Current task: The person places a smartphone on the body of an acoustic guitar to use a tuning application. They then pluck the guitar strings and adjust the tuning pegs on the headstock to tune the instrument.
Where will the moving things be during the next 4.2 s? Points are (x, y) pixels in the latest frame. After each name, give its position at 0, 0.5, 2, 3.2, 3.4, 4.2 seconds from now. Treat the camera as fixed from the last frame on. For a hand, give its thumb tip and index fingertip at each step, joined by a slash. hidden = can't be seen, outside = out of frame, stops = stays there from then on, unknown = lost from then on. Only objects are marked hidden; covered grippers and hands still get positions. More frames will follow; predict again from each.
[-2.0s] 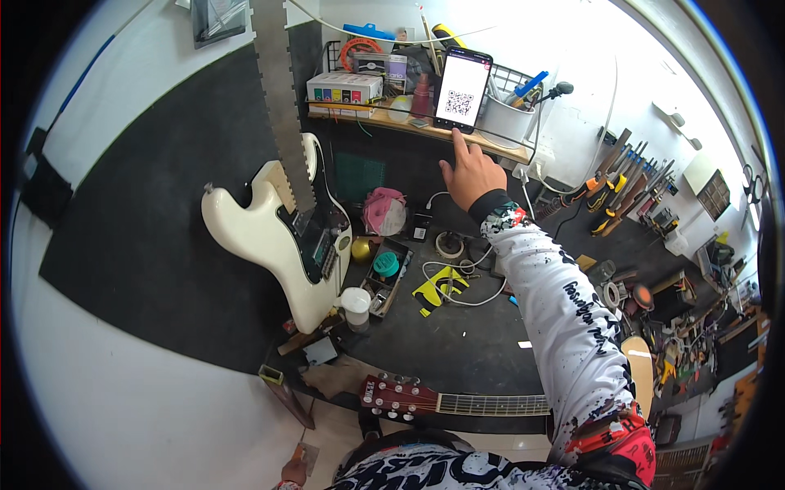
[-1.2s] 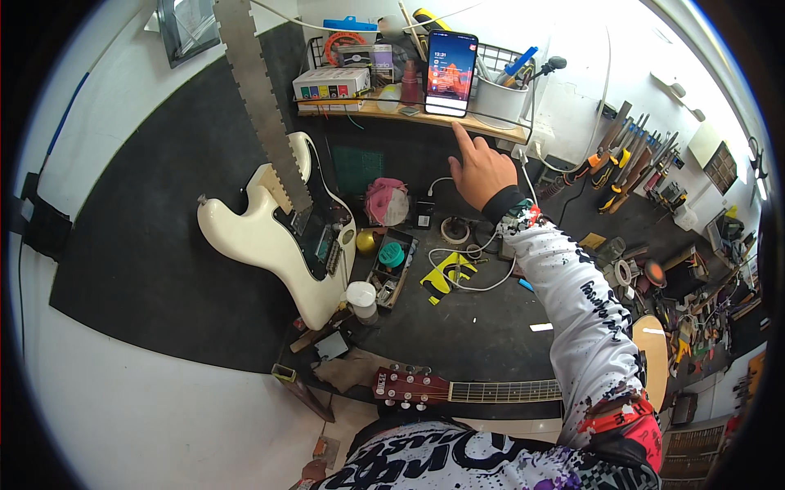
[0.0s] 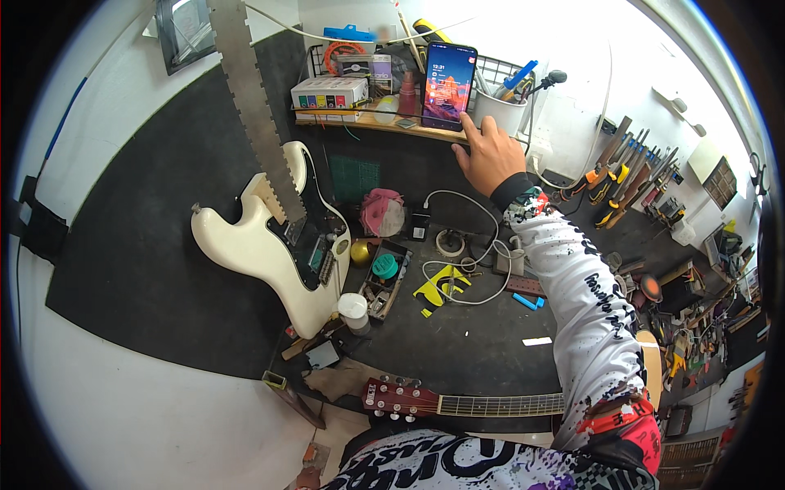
black smartphone: (449, 87) (449, 87) (451, 84) (615, 374) (631, 396) (598, 358)
left hand: (319, 462)/(314, 464) (318, 462)/(313, 462) (318, 460)/(313, 456) (333, 455)/(330, 452) (371, 454)/(365, 443) (514, 416)/(521, 386)
right hand: (458, 146)/(466, 113) (460, 148)/(466, 113) (435, 103)/(482, 95) (609, 402)/(626, 368) (630, 413)/(643, 384) (608, 374)/(607, 344)

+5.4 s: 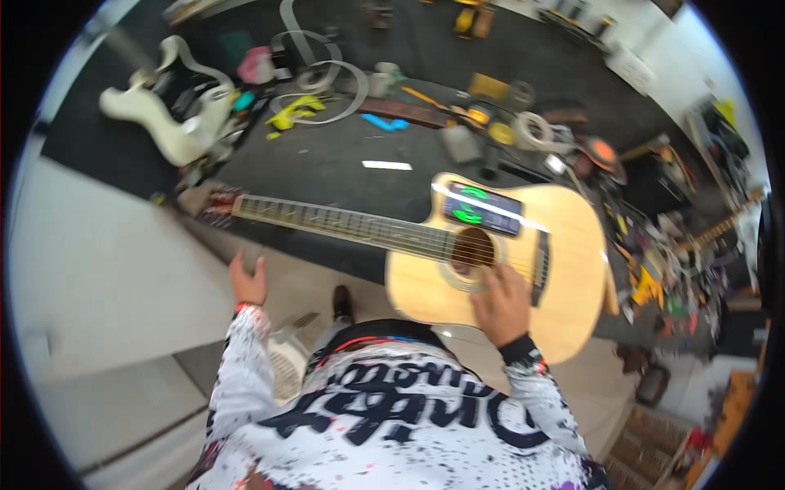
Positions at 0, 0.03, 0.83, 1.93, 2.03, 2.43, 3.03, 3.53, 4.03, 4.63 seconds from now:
left hand: (265, 259)/(246, 245) (256, 256)/(240, 246) (238, 225)/(235, 230) (227, 217)/(238, 223) (228, 217)/(239, 223) (228, 218)/(238, 223) (231, 221)/(235, 225) (234, 221)/(231, 225) (231, 218)/(238, 226) (231, 218)/(238, 224)
right hand: (474, 296)/(483, 268) (477, 297)/(487, 269) (486, 297)/(499, 278) (481, 297)/(495, 270) (481, 297)/(495, 270) (481, 296)/(495, 279) (480, 296)/(493, 270) (480, 296)/(495, 278) stops

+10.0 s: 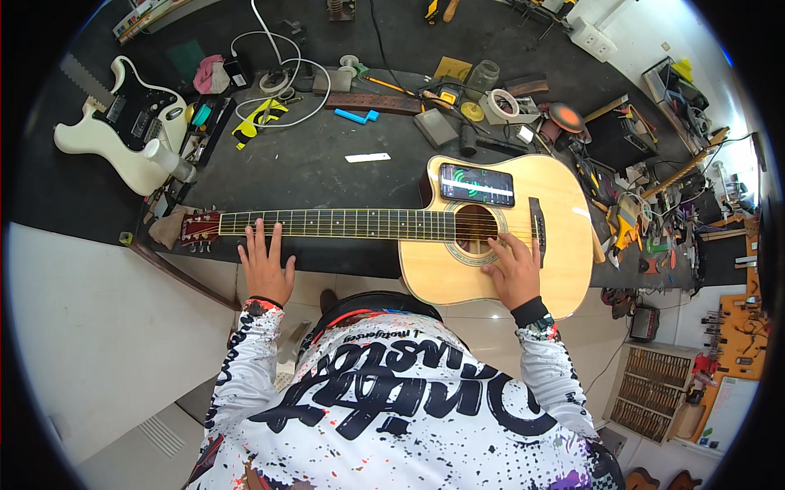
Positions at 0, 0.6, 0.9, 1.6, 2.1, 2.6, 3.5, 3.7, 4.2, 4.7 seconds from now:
left hand: (289, 259)/(277, 223) (286, 255)/(274, 220) (287, 252)/(274, 212) (282, 252)/(276, 213) (278, 251)/(266, 213) (242, 253)/(222, 221) (242, 253)/(212, 225) stops
right hand: (486, 267)/(492, 242) (457, 263)/(471, 226) (432, 259)/(459, 217) unknown

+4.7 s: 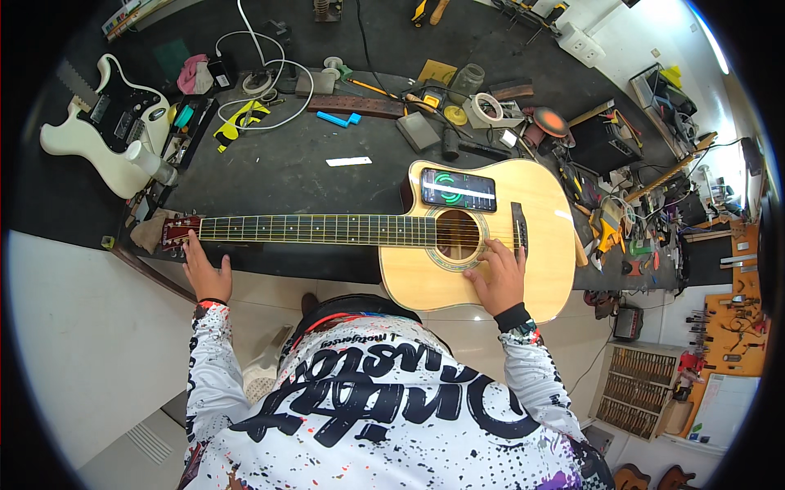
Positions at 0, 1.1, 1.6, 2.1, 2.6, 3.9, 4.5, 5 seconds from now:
left hand: (222, 258)/(191, 231) (197, 257)/(174, 249) (192, 247)/(188, 248) (191, 249)/(190, 249) (188, 249)/(188, 249) (188, 249)/(186, 250) (186, 251)/(182, 251) (183, 253)/(179, 254)

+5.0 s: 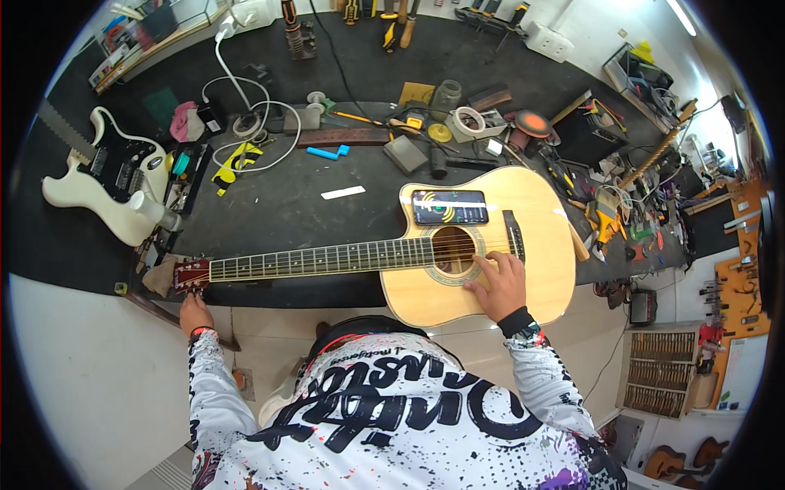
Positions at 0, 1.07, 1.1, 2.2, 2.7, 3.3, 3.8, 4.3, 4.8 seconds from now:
left hand: (196, 294)/(192, 295) (196, 285)/(211, 289) (197, 285)/(212, 289) (190, 289)/(197, 295) stops

